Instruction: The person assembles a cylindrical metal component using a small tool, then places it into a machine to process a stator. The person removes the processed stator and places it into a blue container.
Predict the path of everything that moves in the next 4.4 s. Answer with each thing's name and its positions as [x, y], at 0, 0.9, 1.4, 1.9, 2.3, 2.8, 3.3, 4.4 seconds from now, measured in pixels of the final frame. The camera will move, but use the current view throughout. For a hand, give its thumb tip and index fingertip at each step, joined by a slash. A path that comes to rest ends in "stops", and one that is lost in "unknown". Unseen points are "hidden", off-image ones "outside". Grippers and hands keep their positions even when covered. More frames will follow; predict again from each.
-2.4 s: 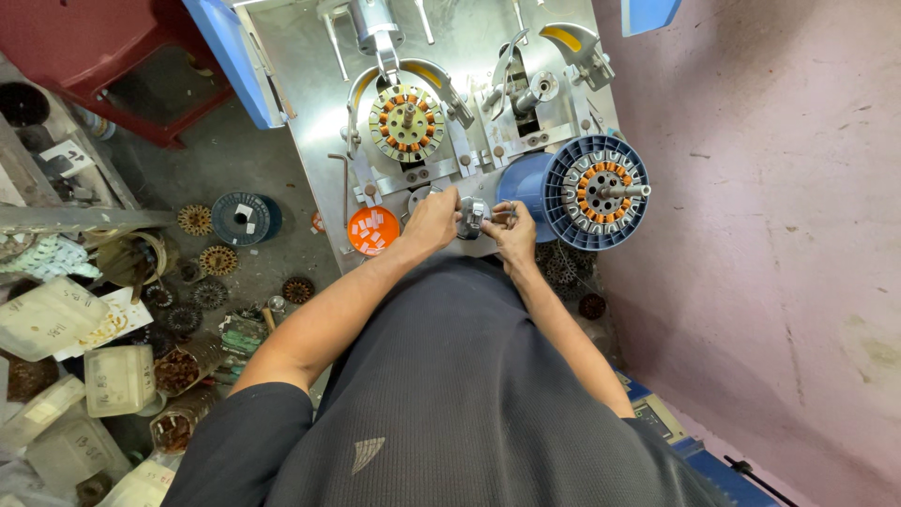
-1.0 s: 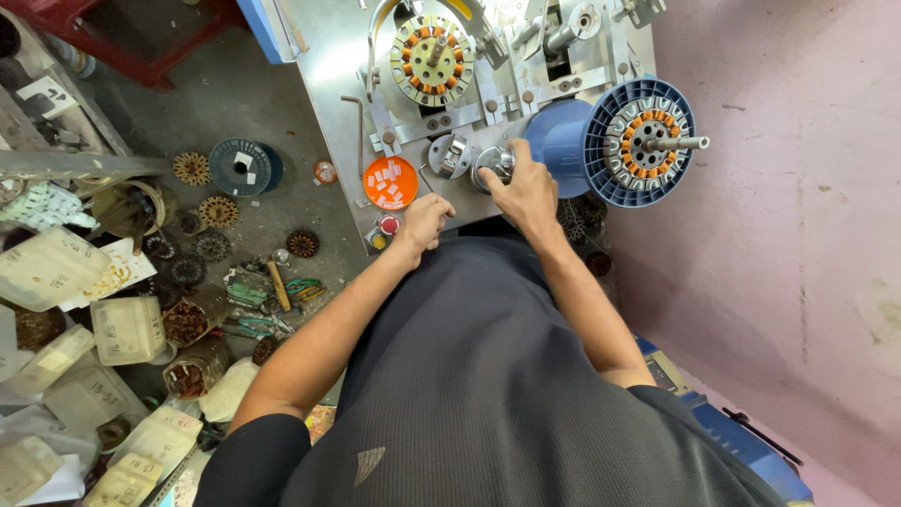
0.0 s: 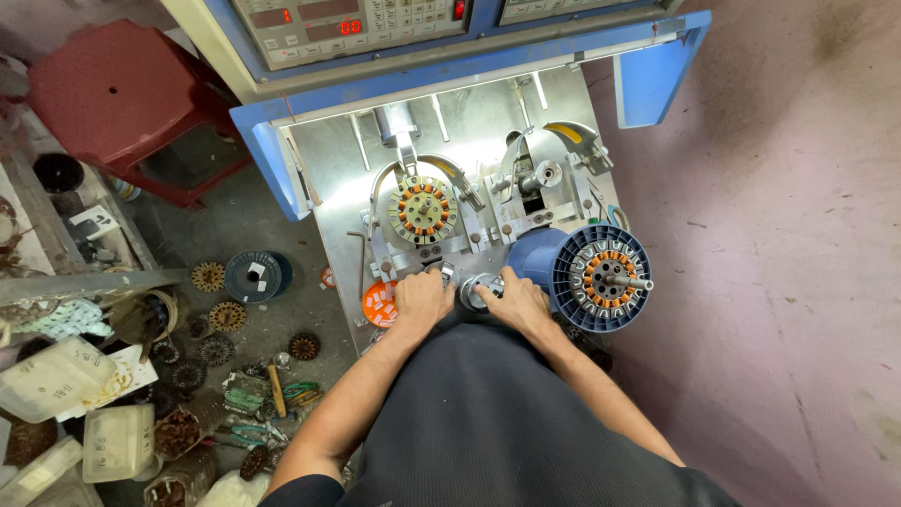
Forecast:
cylindrical metal component: [480, 292] outside hidden hidden hidden hidden hidden hidden
cylindrical metal component: [441, 276] [448, 269] [459, 255] [464, 253] [486, 251] [510, 268] [505, 268] [496, 275]
small hex key: hidden hidden hidden hidden hidden [565, 358] [520, 322] [505, 287]
left hand: [454, 286]/[434, 281] [460, 280]/[440, 287] [475, 273]/[451, 283] [476, 272]/[452, 280] [489, 271]/[465, 272] [503, 282]/[479, 280] [506, 284]/[471, 281] [462, 280]/[471, 266]
right hand: [479, 290]/[504, 279] [622, 0]/outside unknown

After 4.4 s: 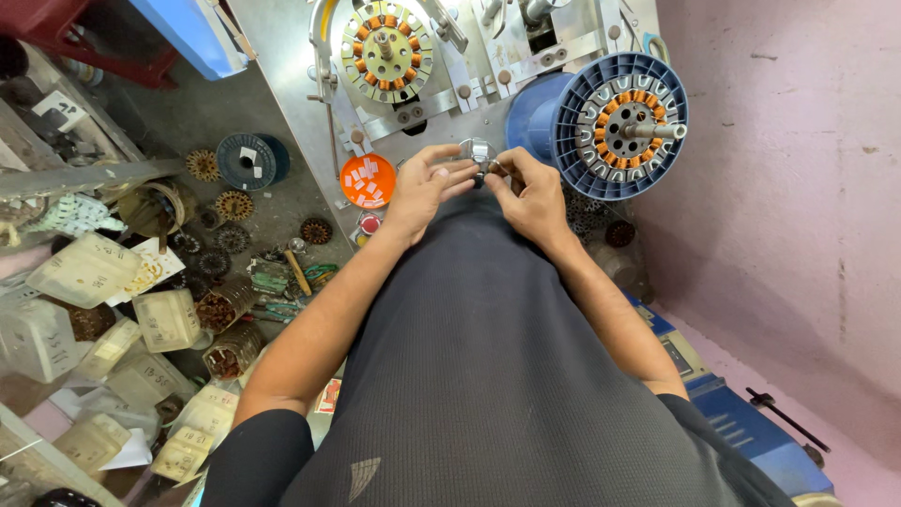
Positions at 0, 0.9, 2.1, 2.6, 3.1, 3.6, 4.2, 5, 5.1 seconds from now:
small hex key: [497, 168] [506, 150] [505, 150] [504, 150] [507, 151] [505, 146] [503, 139] stops
left hand: [449, 168]/[458, 148] [449, 153]/[451, 156] [461, 159]/[447, 153] [463, 171]/[446, 159] [456, 159]/[446, 147] [460, 160]/[460, 137] [457, 157]/[459, 126] [484, 174]/[472, 131] [484, 174]/[472, 132]
right hand: [489, 177]/[495, 169] [493, 163]/[495, 157] [488, 161]/[500, 156] [489, 164]/[501, 159] [490, 163]/[502, 158] [490, 153]/[498, 145] stops

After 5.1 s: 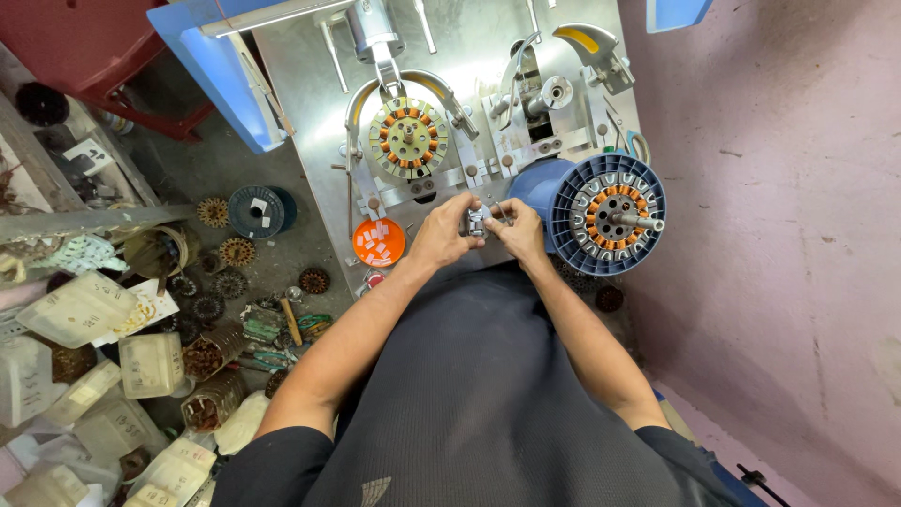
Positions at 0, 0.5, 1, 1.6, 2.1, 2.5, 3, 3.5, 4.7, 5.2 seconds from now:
small hex key: [498, 207] [501, 210] [506, 216] [496, 208] [502, 212] [497, 218] [494, 220] [500, 238] [486, 228] [481, 225]
right hand: [487, 220]/[494, 211] [504, 216]/[503, 207] [507, 215]/[508, 206] [486, 214]/[488, 200] [490, 218]/[492, 205] [485, 218]/[499, 205] [487, 215]/[488, 210] [495, 233]/[491, 225] [479, 223]/[489, 220] [478, 228]/[480, 221]

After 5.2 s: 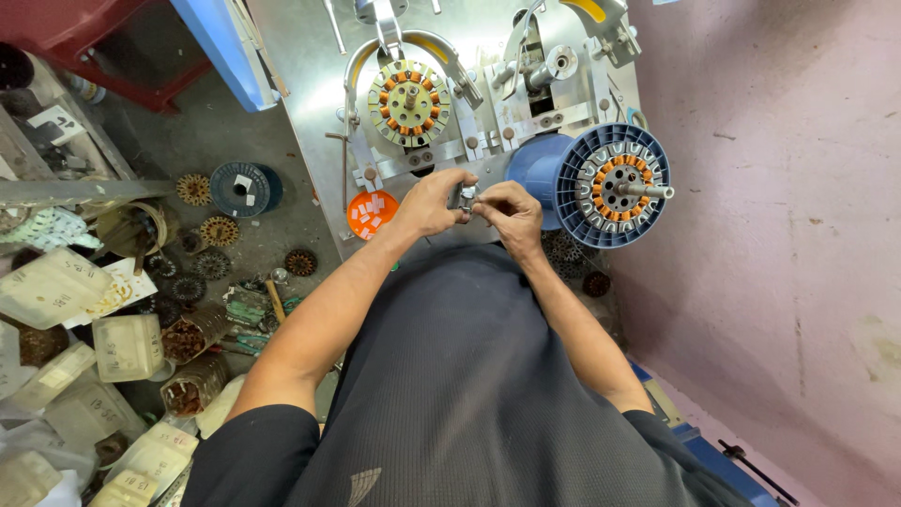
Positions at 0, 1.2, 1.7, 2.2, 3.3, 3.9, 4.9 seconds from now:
small hex key: [481, 201] [480, 210] [488, 200] [496, 204] [498, 189] [505, 196] [483, 205]
left hand: [467, 220]/[471, 180] [468, 221]/[470, 181] [469, 220]/[473, 180] [465, 216]/[477, 174] [469, 228]/[469, 191] [480, 200]/[466, 181] [463, 229]/[467, 185]
right hand: [478, 204]/[481, 197] [473, 213]/[473, 204] [480, 205]/[482, 195] [494, 206]/[488, 196] [498, 193]/[493, 188] [513, 195]/[516, 189] [490, 209]/[484, 200]

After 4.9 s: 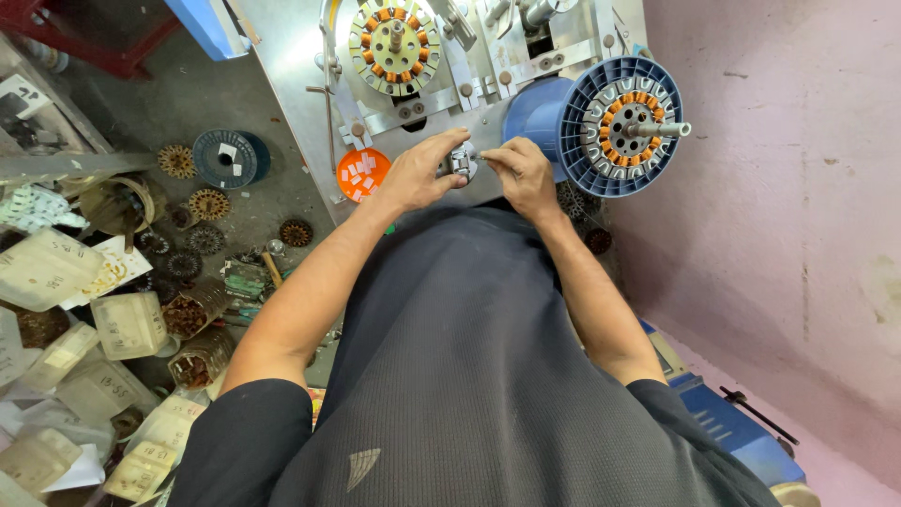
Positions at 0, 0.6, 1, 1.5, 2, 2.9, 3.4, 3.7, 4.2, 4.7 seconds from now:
cylindrical metal component: [460, 162] [460, 159] [460, 163] [460, 166] [459, 164] [468, 164] [462, 171] [462, 159] [460, 167] outside
left hand: [463, 183]/[465, 135] [464, 182]/[466, 136] [463, 183]/[466, 138] [461, 188]/[458, 144] [442, 170]/[431, 161] [464, 164]/[457, 169] [457, 168]/[449, 176] [431, 142]/[458, 181] [453, 138]/[468, 147] outside
right hand: [490, 159]/[484, 150] [487, 159]/[478, 154] [490, 156]/[479, 152] [491, 159]/[485, 154] [480, 151]/[484, 140] [477, 164]/[483, 165] [475, 168]/[479, 169] [476, 168]/[480, 149] [535, 220]/[530, 196] outside

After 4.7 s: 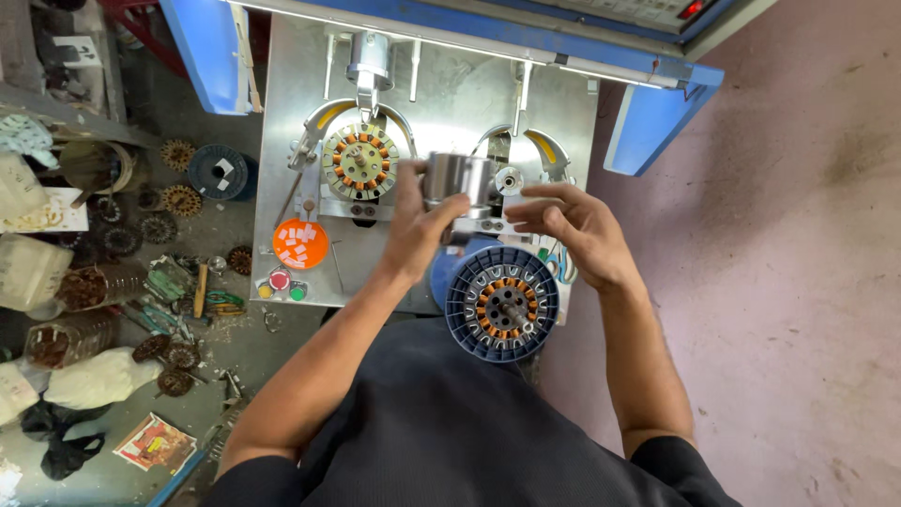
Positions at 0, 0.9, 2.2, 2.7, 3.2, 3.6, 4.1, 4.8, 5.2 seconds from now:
cylindrical metal component: [459, 190] [564, 125] [529, 119] [530, 125] [533, 103] stops
left hand: [467, 200]/[438, 175] [535, 115]/[512, 89] [524, 84]/[525, 114] [524, 88]/[523, 105] [471, 142]/[464, 138] [256, 263]/[249, 260] [261, 270]/[258, 257] [316, 311]/[318, 299] [415, 283]/[434, 258]
right hand: [550, 210]/[532, 193] [585, 110]/[577, 94] [539, 101]/[542, 98] [541, 95]/[546, 85] [596, 115]/[603, 113] [413, 358]/[417, 344] [263, 331]/[273, 318] [346, 270]/[325, 282] [454, 258]/[439, 256]

